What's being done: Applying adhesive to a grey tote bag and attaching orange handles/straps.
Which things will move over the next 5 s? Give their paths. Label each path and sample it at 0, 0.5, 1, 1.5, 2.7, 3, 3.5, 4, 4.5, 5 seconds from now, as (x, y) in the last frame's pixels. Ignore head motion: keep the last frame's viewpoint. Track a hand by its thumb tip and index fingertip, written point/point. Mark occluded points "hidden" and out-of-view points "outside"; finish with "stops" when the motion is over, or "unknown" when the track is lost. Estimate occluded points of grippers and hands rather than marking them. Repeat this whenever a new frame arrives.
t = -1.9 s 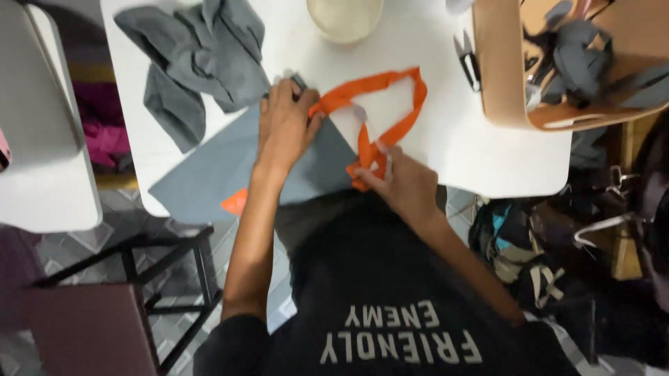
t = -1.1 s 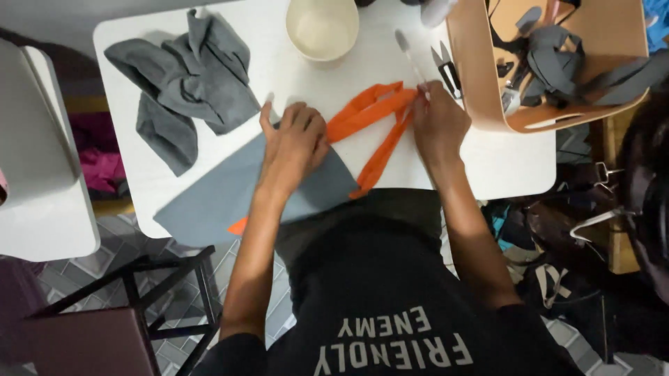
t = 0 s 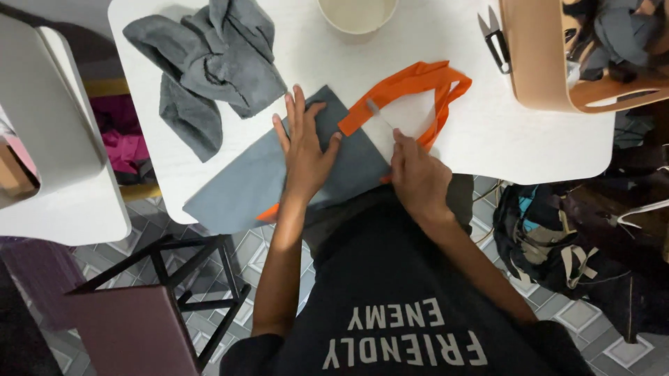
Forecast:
clear toothbrush with grey bristles: (389, 124) (392, 124) (373, 139) (415, 81) (364, 147) (378, 134) (394, 120) (376, 134) (384, 129) (425, 98)
right hand: (389, 157)/(389, 147) (394, 151)/(394, 141) (394, 151)/(394, 138) (422, 106)/(424, 92) (382, 157)/(386, 161) (388, 151)/(388, 141) (391, 144)/(390, 136) (383, 151)/(382, 143) (402, 143)/(401, 133) (421, 127)/(421, 118)

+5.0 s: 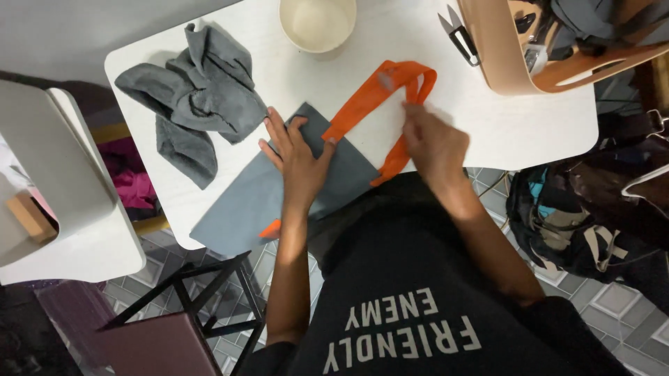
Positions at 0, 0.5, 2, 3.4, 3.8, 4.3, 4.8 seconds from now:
clear toothbrush with grey bristles: (401, 99) (359, 43) (420, 95) (393, 105) (384, 119) (393, 89) (316, 14)
left hand: (336, 142)/(306, 121) (330, 140)/(308, 121) (334, 143)/(318, 138) (339, 141)/(329, 138) (336, 138)/(330, 138) (335, 140)/(328, 139) (347, 122)/(332, 134)
right hand: (402, 127)/(402, 118) (375, 59)/(367, 44) (423, 122)/(422, 119) (394, 133)/(402, 135) (401, 135)/(409, 132) (401, 102)/(400, 96) (330, 9)/(333, 14)

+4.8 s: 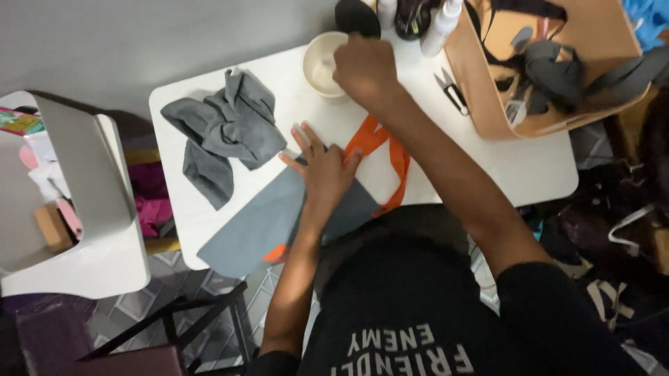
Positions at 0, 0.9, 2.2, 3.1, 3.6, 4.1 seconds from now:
clear toothbrush with grey bristles: (334, 66) (375, 165) (391, 147) (375, 88) (343, 61) (419, 149)
left hand: (356, 154)/(341, 164) (339, 162)/(332, 163) (338, 163)/(329, 162) (337, 151)/(330, 154) (336, 155)/(332, 153) (343, 137)/(335, 146)
right hand: (347, 62)/(349, 67) (389, 169)/(390, 168) (388, 167)/(393, 168) (384, 91)/(386, 89) (358, 64)/(365, 70) (423, 149)/(417, 143)

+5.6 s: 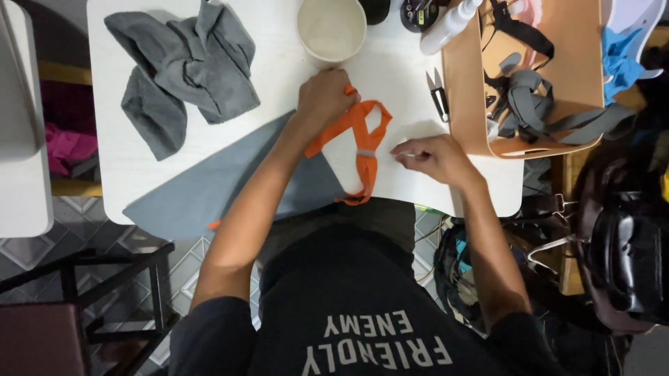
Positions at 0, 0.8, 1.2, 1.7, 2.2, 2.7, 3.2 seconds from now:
clear toothbrush with grey bristles: (391, 155) (388, 135) (390, 124) (387, 121) (384, 115) (388, 128) (401, 159)
right hand: (400, 152)/(394, 145) (399, 150)/(401, 149) (396, 139)/(402, 137) (399, 134)/(395, 128) (394, 128)/(391, 120) (400, 138)/(394, 135) (411, 169)/(403, 166)

